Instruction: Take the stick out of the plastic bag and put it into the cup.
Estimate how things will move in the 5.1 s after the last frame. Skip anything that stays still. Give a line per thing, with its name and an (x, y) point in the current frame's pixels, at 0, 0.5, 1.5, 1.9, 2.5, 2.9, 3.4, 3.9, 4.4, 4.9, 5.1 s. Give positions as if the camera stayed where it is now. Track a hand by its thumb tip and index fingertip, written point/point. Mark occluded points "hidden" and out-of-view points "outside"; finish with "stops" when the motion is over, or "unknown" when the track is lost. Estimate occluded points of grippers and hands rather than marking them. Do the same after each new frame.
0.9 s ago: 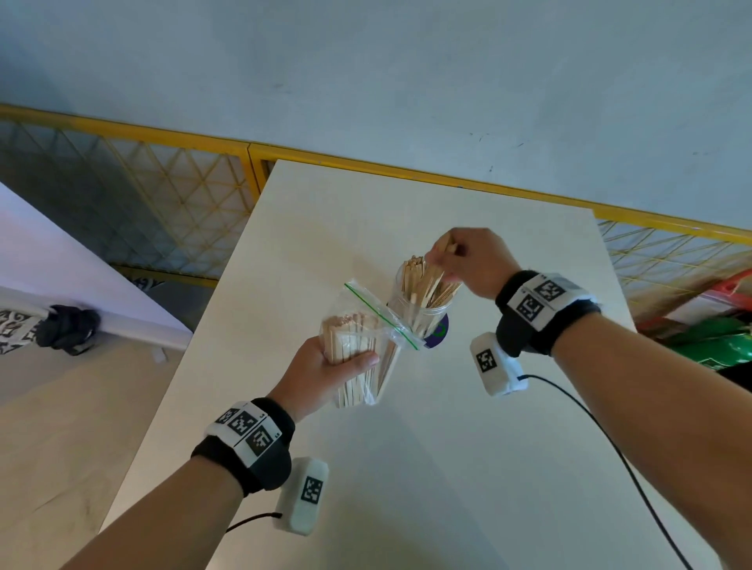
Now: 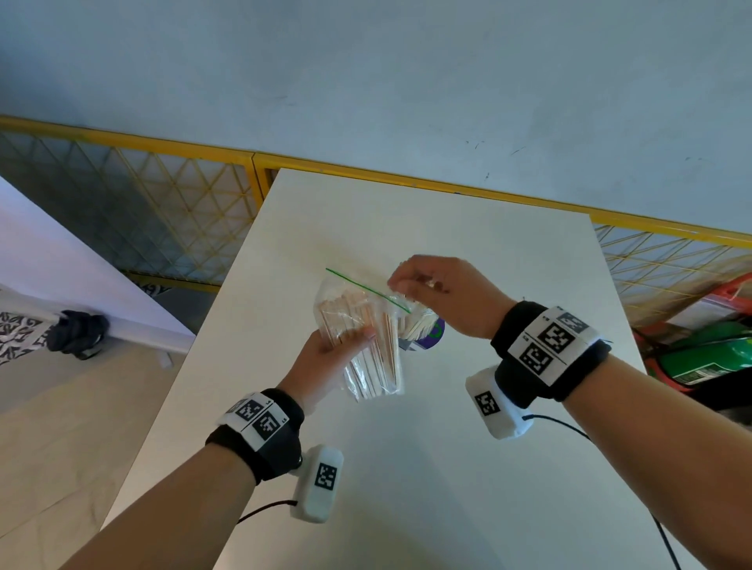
clear zip bag with green seal: (362, 333) (381, 344) (395, 332) (398, 324) (401, 323) (385, 328) (365, 329) (363, 320) (362, 319) (371, 321) (369, 314)
bunch of wooden sticks: hidden hidden (405, 320) (417, 299) (430, 285) (443, 249) (446, 248) (417, 289) hidden hidden hidden
bunch of wooden sticks: (356, 341) (378, 357) (377, 340) (377, 333) (380, 333) (375, 339) (362, 340) (359, 331) (360, 330) (378, 327) (378, 308)
left hand: (373, 329)/(381, 326) (398, 360)/(412, 348) (397, 331)/(409, 324) (400, 323)/(409, 321) (401, 321)/(410, 309) (386, 329)/(396, 321) (366, 330)/(376, 321) (363, 319)/(373, 312) (385, 349)/(377, 307) (405, 342)/(408, 335) (407, 335)/(403, 306)
right hand: (401, 282)/(392, 288) (368, 320)/(379, 302) (409, 282)/(395, 281) (399, 258)/(407, 247) (420, 250)/(422, 254) (445, 210)/(449, 234) (452, 211)/(459, 234) (398, 278)/(411, 283) (402, 263)/(417, 232) (362, 308)/(372, 273) (353, 299)/(383, 251)

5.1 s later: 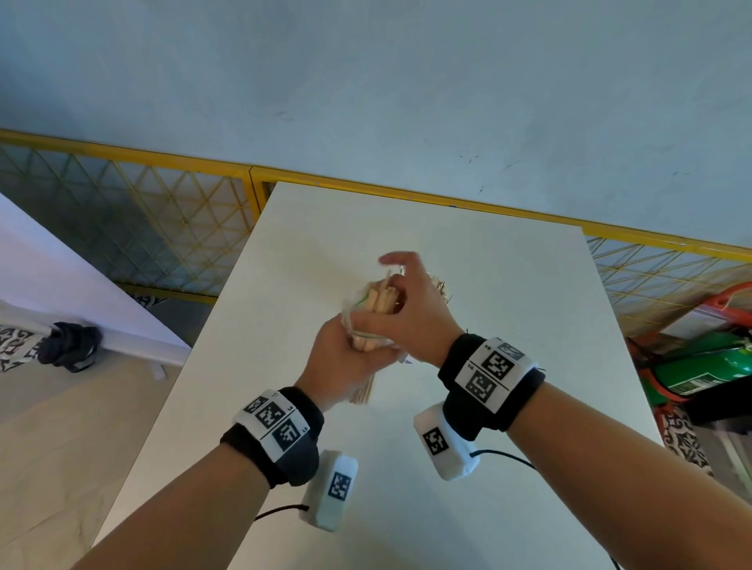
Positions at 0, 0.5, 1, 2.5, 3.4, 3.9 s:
clear zip bag with green seal: (365, 329) (364, 330) (379, 331) (326, 325) stops
bunch of wooden sticks: (374, 323) (375, 316) (385, 304) (415, 300) hidden hidden
left hand: (403, 350)/(399, 321) (408, 347)/(383, 298) (394, 351)/(388, 352) (318, 317)/(320, 317) (315, 312)/(312, 314) (315, 313)/(312, 313)
right hand: (350, 315)/(379, 266) (348, 307)/(353, 299) (363, 309)/(367, 301) (403, 277)/(418, 281) (401, 281)/(406, 246) (392, 278)/(388, 271)

